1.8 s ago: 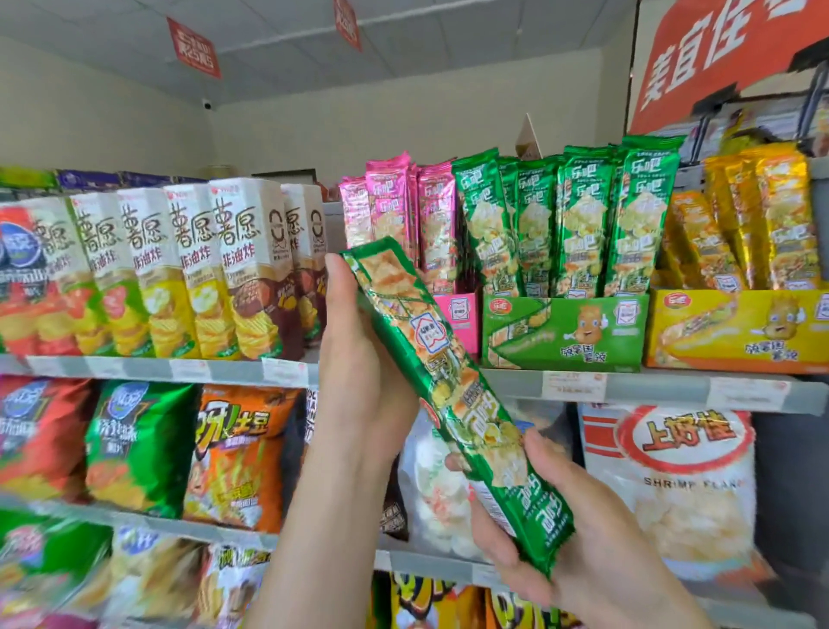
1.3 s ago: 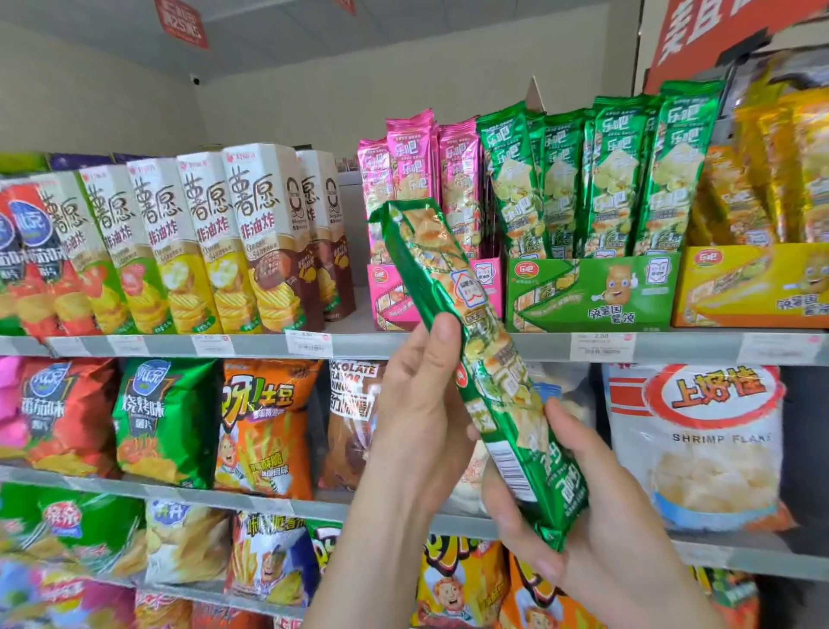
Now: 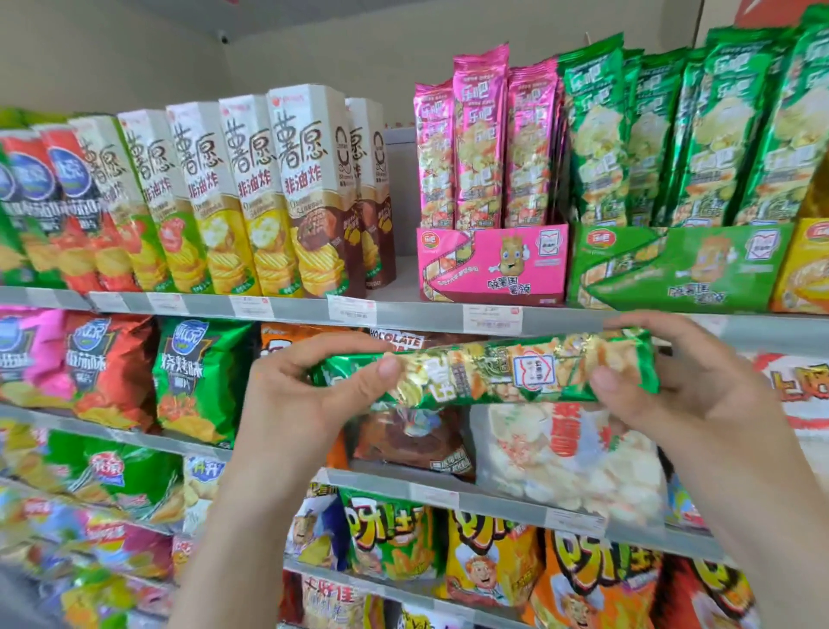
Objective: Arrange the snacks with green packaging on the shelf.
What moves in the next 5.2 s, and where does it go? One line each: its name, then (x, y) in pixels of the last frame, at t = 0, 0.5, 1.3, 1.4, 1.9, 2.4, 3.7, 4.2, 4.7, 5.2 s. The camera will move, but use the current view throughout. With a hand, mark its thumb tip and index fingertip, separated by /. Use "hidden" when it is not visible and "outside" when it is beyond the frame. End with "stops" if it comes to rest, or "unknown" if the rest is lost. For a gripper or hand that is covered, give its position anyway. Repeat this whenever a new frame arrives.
long green chip packet: (486, 371) (471, 392) (497, 437) (509, 449) (529, 469) (572, 383) outside (821, 31) (748, 137) (749, 136)
left hand: (400, 372)/(396, 348) (376, 291)/(355, 276) (469, 288)/(491, 286) (509, 337)/(506, 298) (464, 295)/(510, 305) (541, 259)/(559, 296) outside (783, 66)/outside (778, 91)/(732, 33) (810, 82)/(727, 29)
right hand: (604, 387)/(599, 326) (553, 470)/(588, 444) (503, 421)/(489, 382) (535, 410)/(495, 399) (536, 429)/(485, 448) (548, 440)/(574, 363) outside outside (756, 31)/(768, 21) (770, 16)/outside

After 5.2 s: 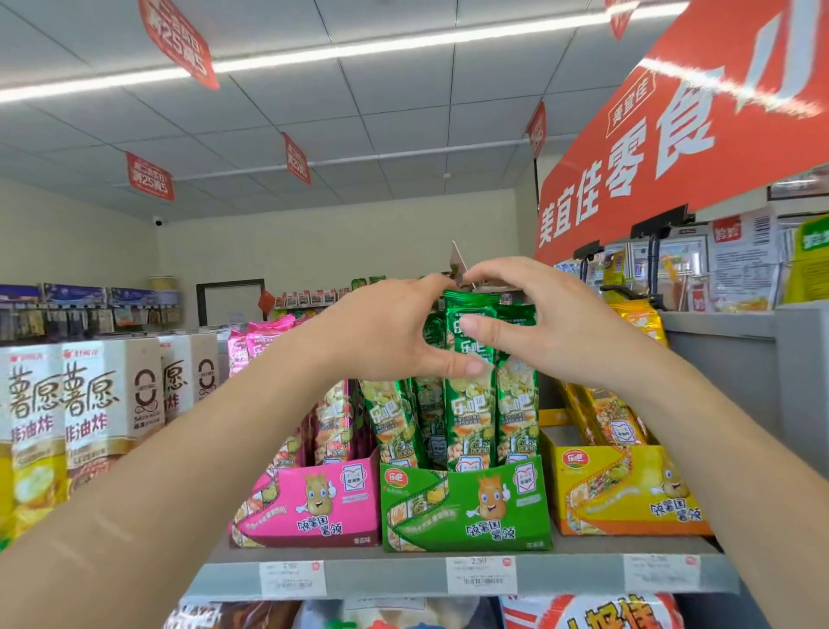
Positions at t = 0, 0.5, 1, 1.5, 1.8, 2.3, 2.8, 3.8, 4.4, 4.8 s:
long green chip packet: (433, 412) (433, 412) (430, 387) (365, 209) (280, 230) (268, 472) (284, 568) outside outside (257, 626)
left hand: (489, 369)/(456, 308) (432, 305)/(444, 294) (430, 319)/(418, 302) (307, 121)/(297, 110) (164, 169)/(162, 169) (135, 395)/(164, 392) (314, 507)/(295, 498) (233, 562)/(270, 594) outside/(316, 605) outside
right hand: (459, 318)/(456, 276) (447, 328)/(453, 298) (456, 311)/(460, 282) (459, 299)/(447, 278) (463, 286)/(462, 253) (411, 550)/(402, 477) outside/(390, 619) outside outside outside

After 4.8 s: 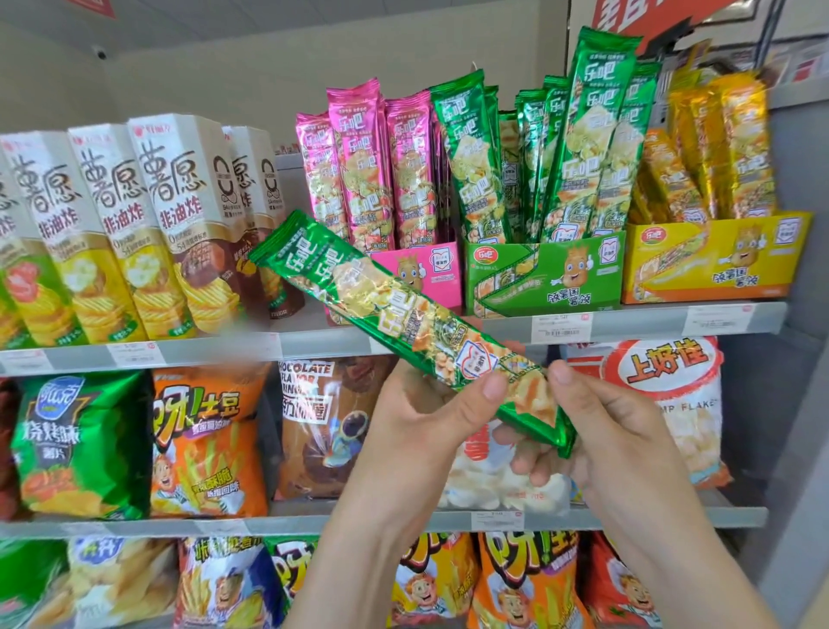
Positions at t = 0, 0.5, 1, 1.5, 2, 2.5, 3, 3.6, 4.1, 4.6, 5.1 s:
long green chip packet: (417, 332) (393, 343) (387, 311) (395, 351) (429, 367) (442, 370) (487, 362) (533, 331) (486, 242) outside (551, 59)
left hand: (505, 371)/(484, 356) (427, 337)/(450, 348) (500, 381)/(473, 346) (388, 325)/(407, 328) (374, 323)/(412, 317) (371, 313)/(346, 279) (355, 320)/(348, 346) (437, 382)/(422, 381) (453, 111)/(432, 106) outside (513, 11)/(510, 27)
right hand: (574, 359)/(504, 380) (528, 408)/(485, 365) (491, 423)/(491, 364) (493, 474)/(486, 408) (480, 469)/(470, 383) (474, 477)/(488, 386) (579, 411)/(591, 340) (640, 259)/(644, 225) (541, 303)/(509, 228) outside outside

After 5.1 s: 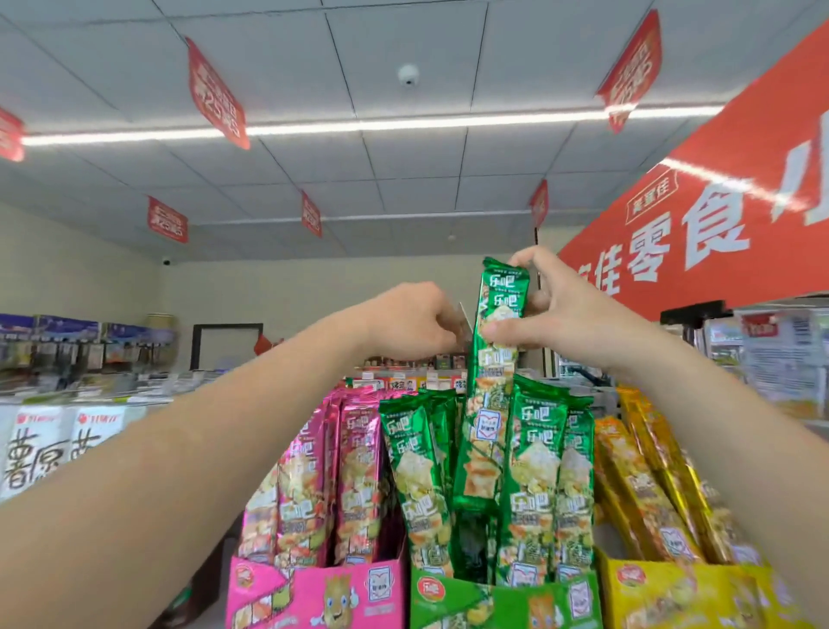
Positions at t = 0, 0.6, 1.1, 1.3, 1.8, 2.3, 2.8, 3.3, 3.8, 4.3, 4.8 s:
long green chip packet: (491, 386) (535, 259) (526, 277) (539, 270) (502, 291) (499, 315) (476, 400) (479, 388) (484, 370) (487, 367) hidden
long green chip packet: hidden (466, 475) (466, 475) (466, 475) (466, 475) (461, 449) (457, 424) (453, 401) (433, 273) (342, 529) (347, 501)
left hand: (459, 338)/(459, 345) (473, 406)/(474, 384) (465, 411)/(459, 389) (487, 411)/(477, 392) (477, 406)/(473, 419) (459, 400)/(467, 408) (454, 396)/(456, 386) (456, 392)/(470, 331) (404, 179)/(426, 148) (512, 403)/(497, 359) (507, 386)/(496, 408)
right hand: (481, 336)/(496, 285) (549, 238)/(579, 177) (537, 240)/(573, 198) (556, 237)/(589, 186) (514, 254)/(527, 205) (503, 289)/(503, 243) (465, 369)/(449, 336) (473, 359)/(469, 354) (472, 354)/(463, 343) (476, 334)/(470, 327) (480, 311)/(459, 387)

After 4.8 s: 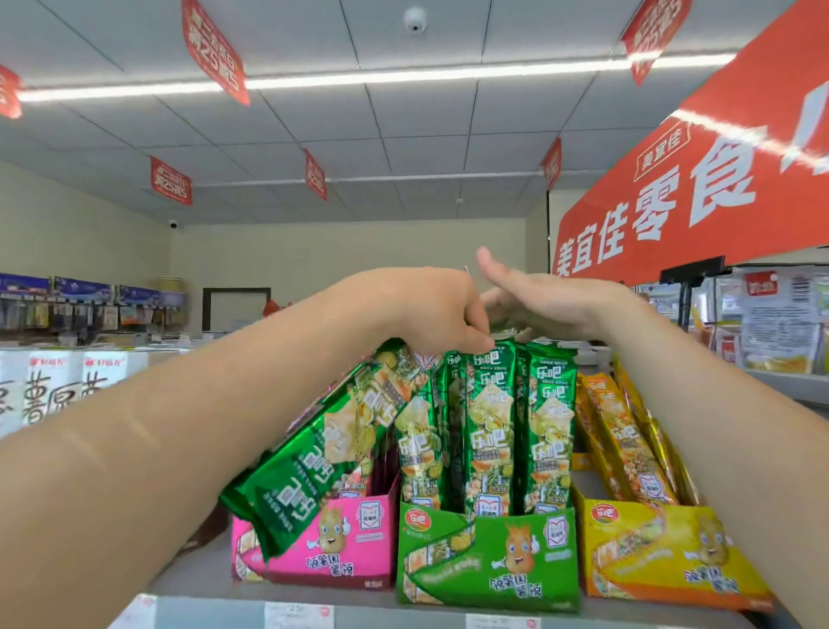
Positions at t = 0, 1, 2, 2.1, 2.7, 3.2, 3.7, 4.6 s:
long green chip packet: (339, 441) (401, 512) outside outside outside (359, 615) (308, 622) (366, 597)
left hand: (495, 337)/(483, 358) (430, 320)/(441, 299) unknown
right hand: (469, 262)/(449, 339) (525, 428)/(502, 365) outside outside outside outside outside outside

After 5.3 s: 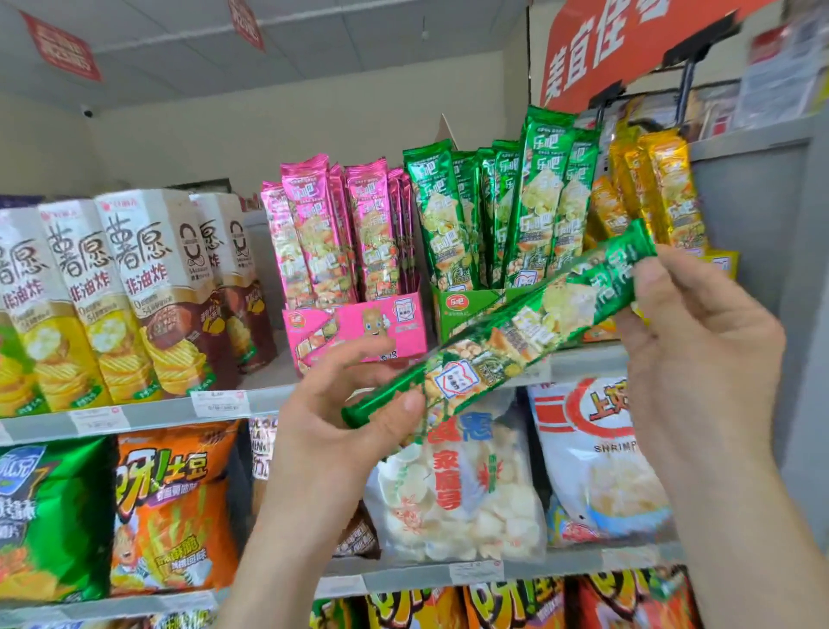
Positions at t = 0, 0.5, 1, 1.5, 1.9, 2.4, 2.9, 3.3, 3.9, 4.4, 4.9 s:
long green chip packet: (508, 335) (599, 184) outside (503, 5) (469, 130) (473, 232) (491, 200) stops
long green chip packet: (440, 223) (440, 223) (440, 223) (440, 223) (440, 223) (440, 223) (440, 223) (440, 223) (437, 229) (417, 122) (399, 248)
left hand: (422, 395)/(393, 351) (523, 350)/(510, 302) (475, 102)/(468, 110) (456, 151)/(455, 180) (453, 149)/(440, 180) (459, 159)/(464, 165) (469, 175)/(470, 178) (452, 164)/(468, 182) (432, 182)/(416, 137) (353, 19)/outside (317, 98)/(283, 61)
right hand: (643, 263)/(644, 252) (599, 93)/(674, 1) outside outside (439, 83)/(432, 21) (462, 184)/(435, 179) (464, 91)/(449, 128) (509, 146)/(493, 115) (468, 352)/(463, 303) (465, 338)/(461, 286) (451, 357)/(426, 323)

